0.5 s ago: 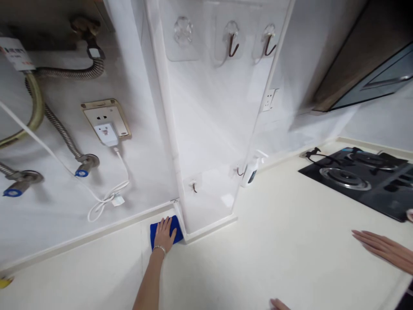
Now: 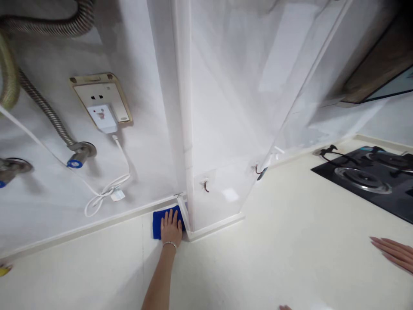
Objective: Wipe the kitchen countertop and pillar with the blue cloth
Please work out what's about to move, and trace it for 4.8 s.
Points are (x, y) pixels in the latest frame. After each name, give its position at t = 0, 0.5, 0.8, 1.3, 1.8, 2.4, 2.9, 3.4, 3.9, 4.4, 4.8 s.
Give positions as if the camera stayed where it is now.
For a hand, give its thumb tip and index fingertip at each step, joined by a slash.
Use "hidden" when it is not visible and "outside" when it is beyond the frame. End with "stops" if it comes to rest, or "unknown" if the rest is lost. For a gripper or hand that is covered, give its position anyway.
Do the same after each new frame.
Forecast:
blue cloth: (168, 223) (167, 228) (172, 257) (215, 292) (232, 270) (245, 235) (204, 262) (197, 305) (196, 309) outside outside
left hand: (179, 222)/(177, 212) (179, 224)/(175, 214) (185, 257)/(182, 241) (231, 296)/(226, 272) (243, 277)/(244, 256) (256, 237)/(251, 221) (216, 259)/(209, 241) outside/(211, 287) outside/(222, 286) outside outside

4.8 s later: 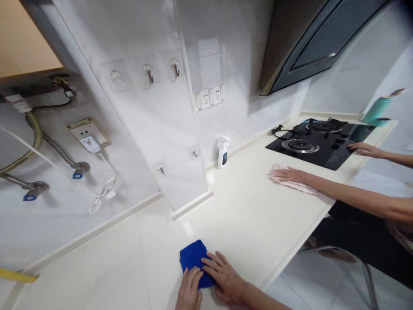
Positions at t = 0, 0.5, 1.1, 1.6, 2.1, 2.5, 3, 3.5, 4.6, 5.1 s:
blue cloth: (197, 263) (200, 268) (196, 254) (183, 230) (168, 238) (166, 238) (162, 218) (159, 210) (187, 239) (217, 212)
left hand: (191, 290)/(202, 272) (199, 279)/(204, 265) (205, 256)/(202, 239) (190, 227)/(186, 217) (174, 234)/(170, 225) (174, 233)/(169, 225) (167, 215)/(167, 207) (164, 205)/(163, 199) (195, 238)/(192, 226) (226, 213)/(225, 202)
right hand: (225, 294)/(201, 269) (225, 269)/(215, 257) (254, 252)/(250, 238) (255, 251)/(251, 237) (255, 254)/(252, 239) (255, 255)/(252, 240) unknown

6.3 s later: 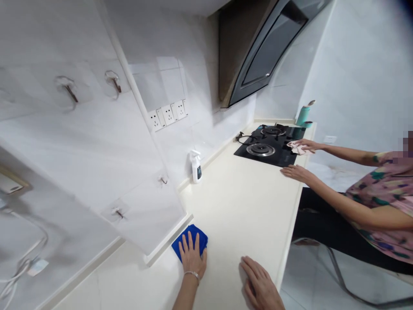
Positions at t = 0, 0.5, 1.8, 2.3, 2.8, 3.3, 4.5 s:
blue cloth: (190, 245) (196, 242) (133, 304) (131, 290) (132, 256) (143, 297) (263, 250)
left hand: (204, 250)/(198, 234) (213, 247)/(205, 230) (149, 285)/(137, 279) (137, 285)/(136, 270) (134, 249)/(132, 242) (151, 290)/(147, 275) outside

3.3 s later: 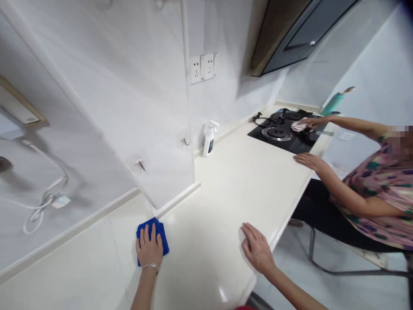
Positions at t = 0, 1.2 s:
blue cloth: (152, 240) (264, 220)
left hand: (159, 236)/(155, 225) (174, 257)/(159, 251)
right hand: (248, 243)/(243, 229) (255, 226)/(249, 213)

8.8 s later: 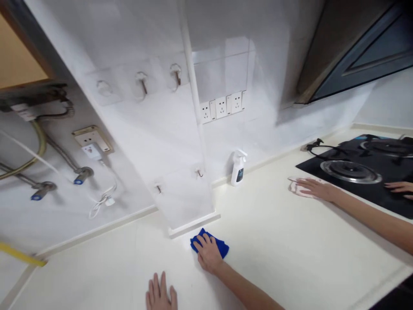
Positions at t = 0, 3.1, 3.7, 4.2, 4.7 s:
blue cloth: (210, 246) (174, 263) (249, 263) (233, 236) (196, 260)
right hand: (199, 257)/(194, 243) (167, 280)/(165, 260) (247, 269)/(245, 253) (224, 239)/(225, 224) (184, 274)/(184, 250)

